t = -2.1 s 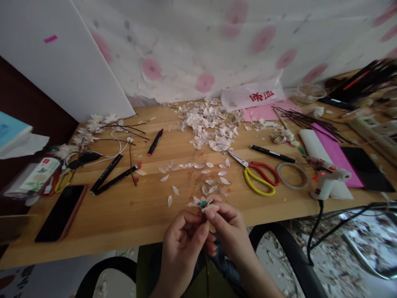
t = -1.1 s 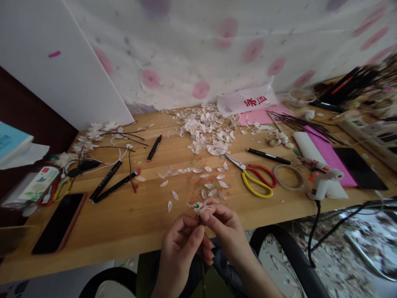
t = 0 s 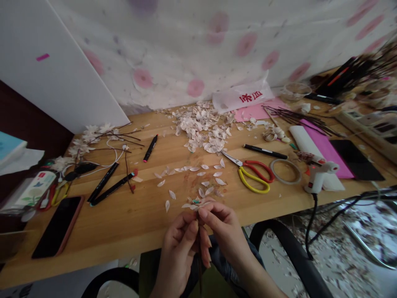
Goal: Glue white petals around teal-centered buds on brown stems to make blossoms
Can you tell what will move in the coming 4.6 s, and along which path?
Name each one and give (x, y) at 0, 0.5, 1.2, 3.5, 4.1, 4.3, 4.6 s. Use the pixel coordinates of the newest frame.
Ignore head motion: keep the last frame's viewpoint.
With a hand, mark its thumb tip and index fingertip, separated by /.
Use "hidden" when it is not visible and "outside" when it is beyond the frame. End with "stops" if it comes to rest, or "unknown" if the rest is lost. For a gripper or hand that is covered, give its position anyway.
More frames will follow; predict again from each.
white blossom with teal center on brown stem: (197, 204) (195, 203) (202, 221) (189, 199) (193, 205) stops
white hot glue gun with red markings: (319, 171) (319, 171) (319, 171) hidden (256, 265) (254, 265) (250, 260)
left hand: (199, 220)/(202, 223) (196, 220)/(201, 222) (198, 230)/(206, 233) (192, 222)/(199, 224) (195, 231)/(203, 235) (195, 231)/(202, 233) (192, 228)/(199, 231)
right hand: (199, 208)/(200, 223) (199, 212)/(198, 218) (196, 227)/(204, 230) unknown

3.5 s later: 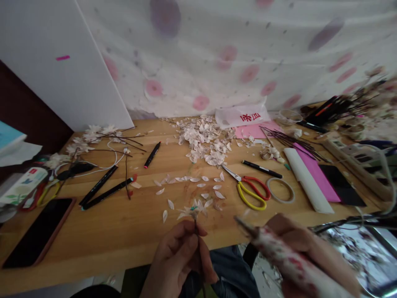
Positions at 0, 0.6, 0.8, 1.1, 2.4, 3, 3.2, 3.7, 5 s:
white blossom with teal center on brown stem: (194, 211) (199, 218) (198, 218) (196, 217) (199, 218) (154, 206) (144, 200) (143, 201) (138, 205)
white hot glue gun with red markings: hidden (271, 283) (268, 282) (262, 277) (262, 265) (308, 203) (314, 195) (308, 185) (306, 188)
left hand: (197, 235)/(202, 237) (200, 245)/(209, 249) (200, 245)/(208, 247) (197, 242)/(205, 245) (196, 239)/(206, 244) (161, 224)/(162, 222) (152, 219)/(150, 216) (149, 215)/(150, 213) (142, 217)/(145, 219)

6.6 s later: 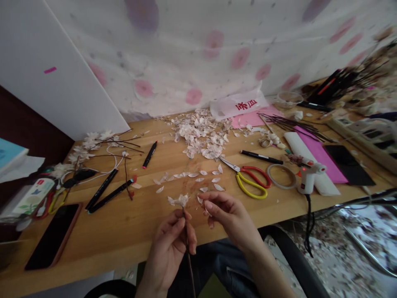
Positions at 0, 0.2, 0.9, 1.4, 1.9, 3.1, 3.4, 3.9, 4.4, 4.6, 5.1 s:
white blossom with teal center on brown stem: (182, 202) (188, 205) (200, 210) (202, 209) (203, 211) (206, 204) (208, 208) (214, 215) (216, 220) (220, 225) (222, 242)
white petal: (200, 199) (201, 200) (208, 209) (210, 209) (213, 212) hidden hidden hidden hidden hidden hidden
left hand: (185, 219)/(190, 218) (192, 224)/(196, 224) (203, 232)/(209, 234) (204, 229)/(209, 235) (204, 234)/(211, 235) (207, 223)/(214, 227) (208, 224)/(216, 228) (212, 234)/(222, 246) (215, 242)/(225, 250) (213, 247)/(227, 250) (211, 247)/(218, 249)
right hand: (204, 203)/(198, 199) (205, 205)/(201, 206) (212, 206)/(213, 211) (213, 209)/(215, 208) (208, 212)/(213, 203) (217, 208)/(222, 196) (210, 215)/(217, 194) (211, 222)/(216, 194) (212, 226)/(215, 199) (214, 234)/(218, 206) (223, 255)/(225, 208)

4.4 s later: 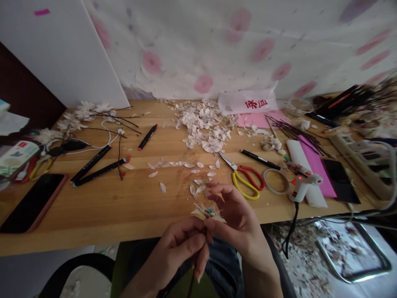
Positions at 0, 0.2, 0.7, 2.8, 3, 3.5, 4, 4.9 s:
white blossom with teal center on brown stem: (208, 213) (212, 218) (212, 235) (198, 210) (196, 211) (184, 217) (188, 212) (189, 191)
white hot glue gun with red markings: (304, 181) (304, 181) (304, 181) (304, 181) (304, 181) (304, 181) (305, 183) (250, 240)
left hand: (204, 234)/(212, 242) (202, 239)/(215, 243) (199, 237)/(205, 240) (185, 213)/(193, 223) (183, 211)/(195, 220) (172, 214)/(186, 213) (175, 220)/(178, 207) (192, 212)/(200, 218)
right hand: (204, 218)/(211, 192) (205, 226)/(214, 199) (214, 248)/(223, 203) unknown

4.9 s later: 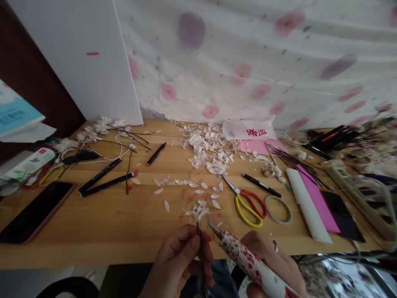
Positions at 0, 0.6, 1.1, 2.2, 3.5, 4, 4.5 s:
white blossom with teal center on brown stem: (198, 213) (198, 215) (198, 214) (196, 215) (196, 214) (191, 215) (165, 208)
white hot glue gun with red markings: (257, 270) (245, 264) (245, 261) (242, 265) (241, 265) (258, 243) (323, 220)
left hand: (202, 235)/(207, 243) (201, 237)/(207, 245) (203, 234)/(208, 241) (201, 236)/(205, 248) (198, 233)/(203, 248) (199, 234)/(198, 245) unknown
right hand: outside/(239, 273) (229, 283)/(243, 271) (233, 282)/(235, 263) (231, 279)/(243, 276) (229, 274)/(243, 274) (235, 240)/(248, 249) (305, 215)/(310, 221)

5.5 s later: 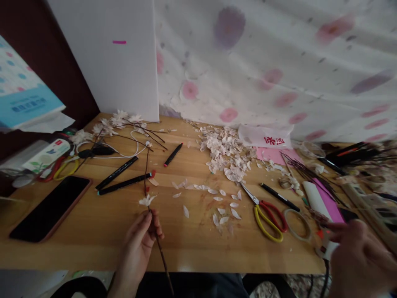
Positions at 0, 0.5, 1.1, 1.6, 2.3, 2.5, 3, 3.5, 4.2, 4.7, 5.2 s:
white blossom with teal center on brown stem: (148, 202) (148, 203) (161, 202) (205, 224) (220, 232) (220, 234) (221, 237) (234, 259) (237, 282) (239, 252) (240, 254)
white petal: (184, 184) (184, 184) (188, 187) (230, 237) (234, 236) (233, 238) (235, 240) hidden hidden hidden hidden
left hand: (156, 216)/(156, 213) (154, 214)/(157, 215) (167, 219)/(169, 217) (210, 253)/(207, 252) (230, 266)/(223, 265) (231, 270)/(223, 267) (231, 275)/(225, 274) (239, 290)/outside (235, 291)/outside (245, 282)/(245, 291) (247, 288)/(247, 293)
right hand: (332, 214)/(315, 224) (177, 184)/(177, 179) (190, 185)/(188, 185) (234, 232)/(236, 236) (239, 238)/(242, 246) (237, 235)/(241, 244) (241, 240)/(248, 242) (252, 296)/(233, 282) outside (250, 284)/(245, 281) (242, 279)/(242, 278)

